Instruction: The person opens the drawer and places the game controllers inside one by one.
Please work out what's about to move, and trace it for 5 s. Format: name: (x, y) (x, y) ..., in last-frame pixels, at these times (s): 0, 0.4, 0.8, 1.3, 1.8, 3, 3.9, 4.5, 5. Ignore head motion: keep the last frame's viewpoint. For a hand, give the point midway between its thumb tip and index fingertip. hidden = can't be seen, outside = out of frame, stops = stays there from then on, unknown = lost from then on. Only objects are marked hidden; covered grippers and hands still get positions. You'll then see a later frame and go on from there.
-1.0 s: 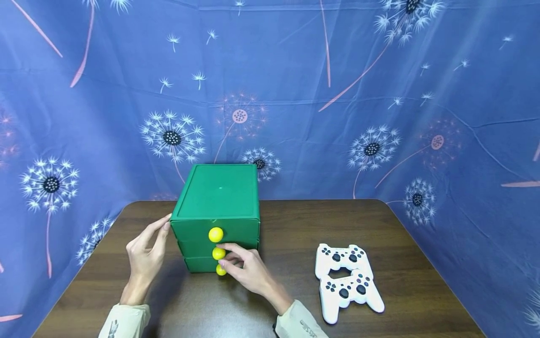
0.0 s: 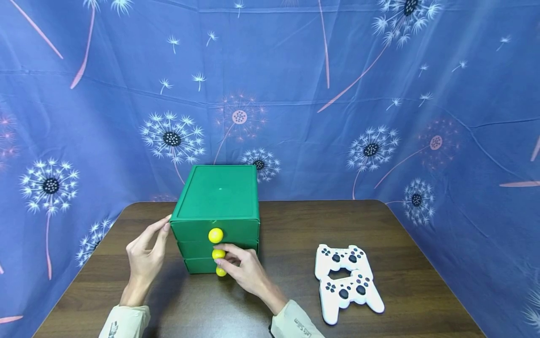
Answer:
green drawer with yellow knob: (219, 251) (218, 252) (218, 256) (217, 261) (217, 270) (212, 292) (210, 306) (209, 313) (208, 316)
right hand: (218, 259) (218, 260) (219, 266) (217, 272) (217, 283) (213, 307) (210, 323) (209, 329) (207, 333)

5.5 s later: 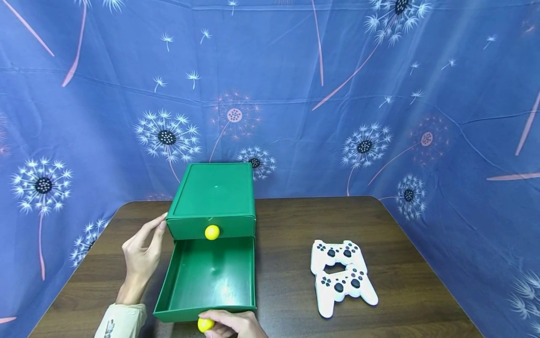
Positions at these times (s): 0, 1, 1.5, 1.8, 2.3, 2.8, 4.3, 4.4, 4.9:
right hand: (206, 330) (252, 337) (315, 290) (335, 277) (366, 261) (370, 252) (362, 256) stops

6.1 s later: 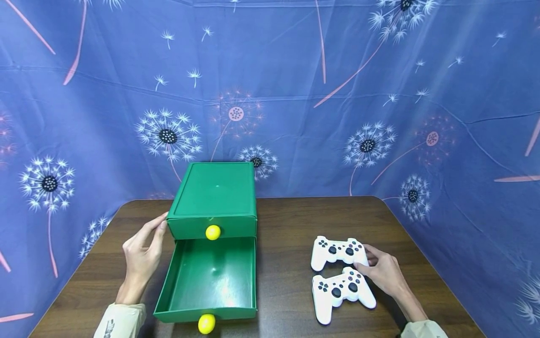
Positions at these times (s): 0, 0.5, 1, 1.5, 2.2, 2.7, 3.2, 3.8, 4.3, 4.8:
white game controller: (340, 249) (341, 243) (338, 244) (325, 247) (303, 252) (279, 258) (260, 259) (238, 262) (226, 260) (218, 260)
right hand: (367, 256) (367, 252) (366, 252) (354, 256) (331, 261) (308, 265) (289, 264) (268, 266) (256, 264) (248, 263)

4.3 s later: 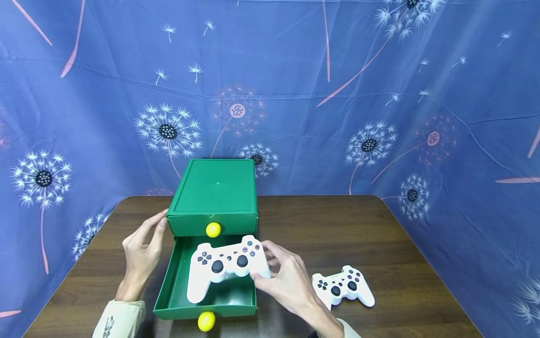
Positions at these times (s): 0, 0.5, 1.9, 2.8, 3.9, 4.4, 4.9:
white game controller: (228, 259) (222, 259) (222, 267) (223, 284) stops
right hand: (258, 264) (251, 262) (244, 265) (243, 270) (227, 315) (218, 332) (212, 334)

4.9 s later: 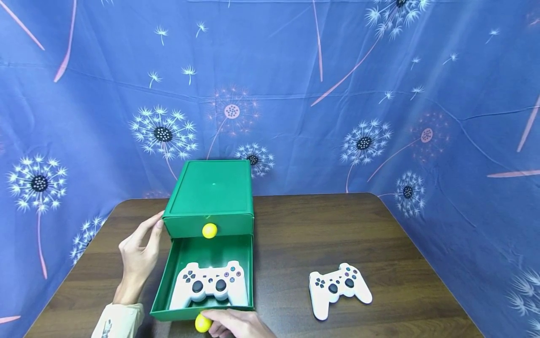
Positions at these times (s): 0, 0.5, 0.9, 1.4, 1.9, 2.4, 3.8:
green drawer with yellow knob: (202, 314) (203, 313) (202, 313) (204, 309) (204, 299) (205, 290) (209, 265)
right hand: (209, 333) (201, 334) (200, 331) (201, 327) (202, 315) (202, 303) (208, 276)

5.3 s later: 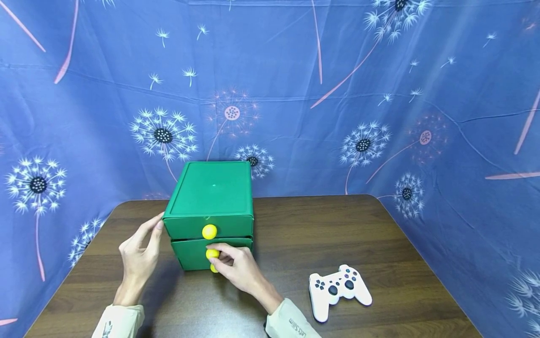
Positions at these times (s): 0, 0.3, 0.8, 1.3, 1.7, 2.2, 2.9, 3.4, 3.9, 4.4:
right hand: (212, 258) (212, 256) (212, 255) (214, 256) (222, 267) (219, 271) (216, 271) (215, 271) (214, 276) (213, 283)

